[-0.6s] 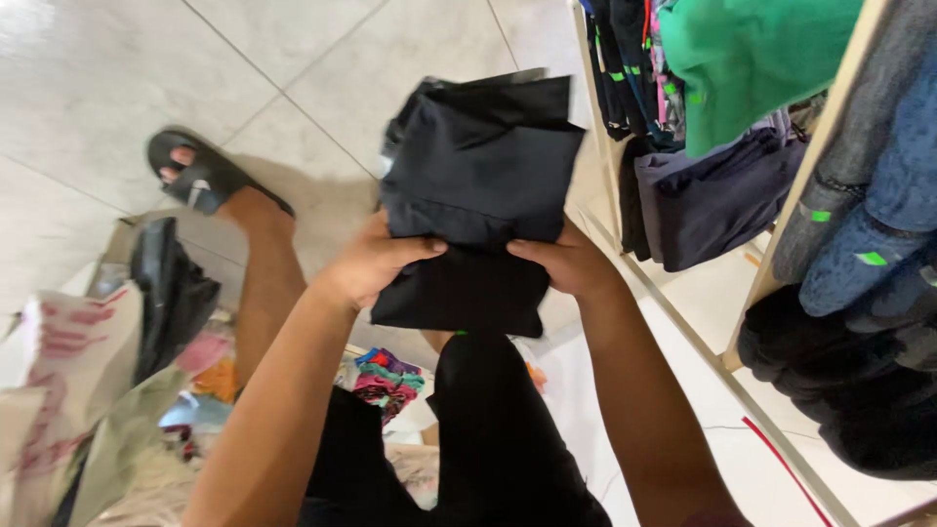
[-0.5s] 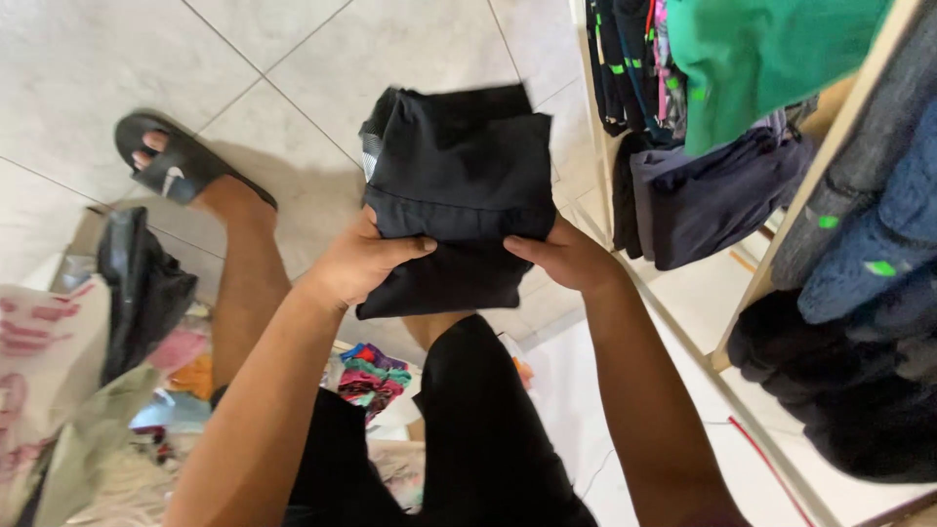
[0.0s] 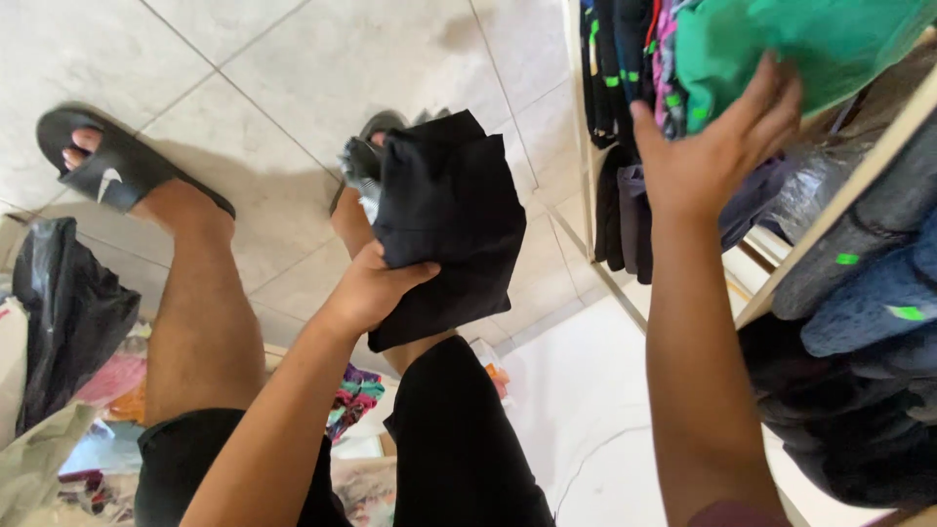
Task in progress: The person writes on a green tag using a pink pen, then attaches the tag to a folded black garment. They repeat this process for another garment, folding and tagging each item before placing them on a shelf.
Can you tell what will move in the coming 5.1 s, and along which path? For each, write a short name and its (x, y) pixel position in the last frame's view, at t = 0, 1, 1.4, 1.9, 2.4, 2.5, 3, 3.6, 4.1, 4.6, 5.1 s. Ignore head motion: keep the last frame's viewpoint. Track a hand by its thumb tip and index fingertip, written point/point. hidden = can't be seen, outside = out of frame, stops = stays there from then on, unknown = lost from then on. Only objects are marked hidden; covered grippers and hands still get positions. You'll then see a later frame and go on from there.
bundle of folded black and grey garments: (444, 227) (427, 214) (428, 212) (426, 211) stops
folded green garment: (791, 51) (777, 35) (773, 39) (769, 36) (767, 38) (769, 36) (758, 35) (744, 43) (751, 53) (751, 51) (759, 55)
left hand: (435, 267)/(424, 270) (421, 256)/(418, 248) (423, 253)/(423, 243) (421, 251)/(421, 242) (418, 251)/(417, 246) (418, 251)/(418, 248) (418, 251)/(418, 244) (417, 252)/(413, 253) stops
right hand: (642, 95)/(767, 55) (672, 89)/(750, 31) (648, 96)/(748, 32) (685, 108)/(763, 40) (692, 98)/(662, 91) (694, 91)/(665, 79) (693, 107)/(696, 112) (661, 90)/(662, 119) (639, 86)/(632, 80) (681, 72)/(669, 65) (688, 72)/(688, 64)

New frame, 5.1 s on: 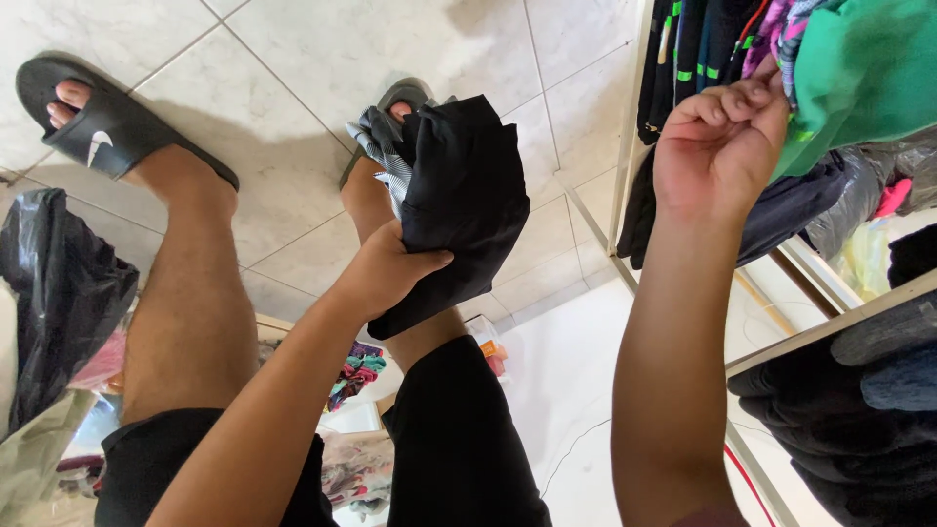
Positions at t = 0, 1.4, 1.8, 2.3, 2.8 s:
bundle of folded black and grey garments: (455, 211) (454, 219) (463, 227) stops
folded green garment: (867, 73) (884, 69) (914, 74) (920, 79) (906, 83)
right hand: (773, 82)/(774, 73) (763, 90)/(778, 93) (782, 99)/(770, 85) (801, 104)/(795, 128) (750, 105)/(766, 107)

